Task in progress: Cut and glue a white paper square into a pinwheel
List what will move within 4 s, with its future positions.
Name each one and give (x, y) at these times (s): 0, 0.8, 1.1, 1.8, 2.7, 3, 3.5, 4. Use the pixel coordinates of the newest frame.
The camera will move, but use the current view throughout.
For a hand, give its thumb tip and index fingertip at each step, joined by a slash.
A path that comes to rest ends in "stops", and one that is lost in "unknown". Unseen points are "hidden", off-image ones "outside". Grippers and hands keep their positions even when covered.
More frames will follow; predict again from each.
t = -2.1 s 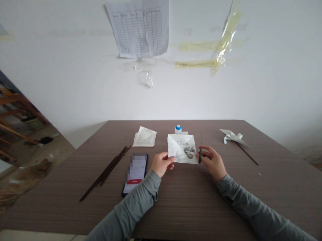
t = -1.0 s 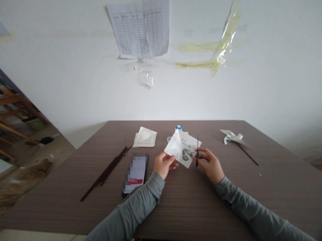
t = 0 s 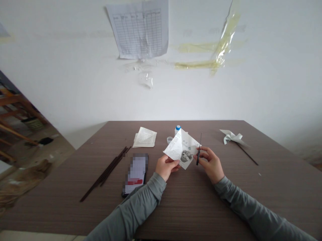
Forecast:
white printed paper square with portrait: (182, 149) (172, 142) (168, 140) (164, 138) stops
black-handled scissors: (199, 152) (197, 156) (192, 161) (187, 167) stops
left hand: (184, 161)/(177, 159) (176, 154)/(169, 153) (172, 152)/(166, 151) (170, 151)/(164, 150) stops
right hand: (191, 154)/(196, 150) (192, 156)/(192, 152) (188, 164)/(186, 159) (184, 174)/(181, 169) (184, 176)/(181, 170) stops

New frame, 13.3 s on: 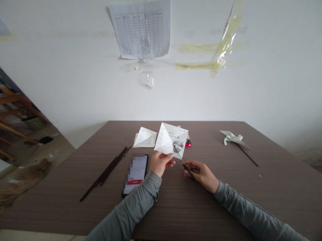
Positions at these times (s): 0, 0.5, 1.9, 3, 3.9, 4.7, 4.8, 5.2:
black-handled scissors: (184, 164) (184, 164) (184, 164) (183, 164) (184, 164) (189, 166) (192, 163) (202, 150)
right hand: (180, 172)/(179, 168) (180, 172)/(180, 167) (180, 172)/(179, 168) (178, 171)/(179, 168) (180, 171)/(179, 166) (184, 171)/(183, 165) (187, 168)/(185, 162) (197, 151)/(197, 147)

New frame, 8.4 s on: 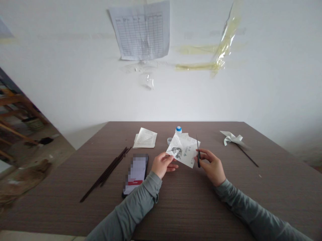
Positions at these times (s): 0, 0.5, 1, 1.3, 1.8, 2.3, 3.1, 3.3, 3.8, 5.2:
white printed paper square with portrait: (183, 149) (184, 153) (183, 150) (183, 149) (181, 148) (179, 146) (168, 139) (166, 139) (162, 137) (162, 137)
black-handled scissors: (198, 154) (200, 153) (201, 152) (200, 151) (198, 152) (198, 153) (192, 162) (190, 163) (189, 165) (186, 167)
left hand: (178, 154)/(171, 158) (178, 156)/(172, 158) (181, 160)/(177, 160) (184, 163)/(180, 164) (184, 160)/(175, 162) (177, 160)/(173, 161) (172, 151)/(165, 154) (171, 152)/(164, 154) (169, 151)/(162, 152) (170, 149)/(163, 151)
right hand: (193, 156)/(195, 151) (195, 155)/(197, 150) (195, 154)/(197, 149) (192, 153)/(196, 148) (191, 153)/(195, 150) (192, 154)/(194, 150) (188, 163)/(187, 160) (187, 165)/(185, 162) (185, 168)/(184, 165) (182, 174)/(181, 168)

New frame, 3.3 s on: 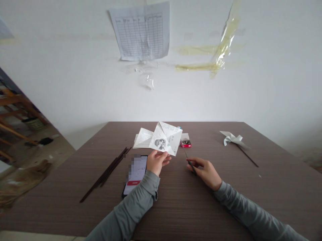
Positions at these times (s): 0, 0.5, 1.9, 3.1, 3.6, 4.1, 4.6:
right hand: (186, 165)/(184, 162) (184, 168)/(183, 165) (182, 173)/(180, 168) stops

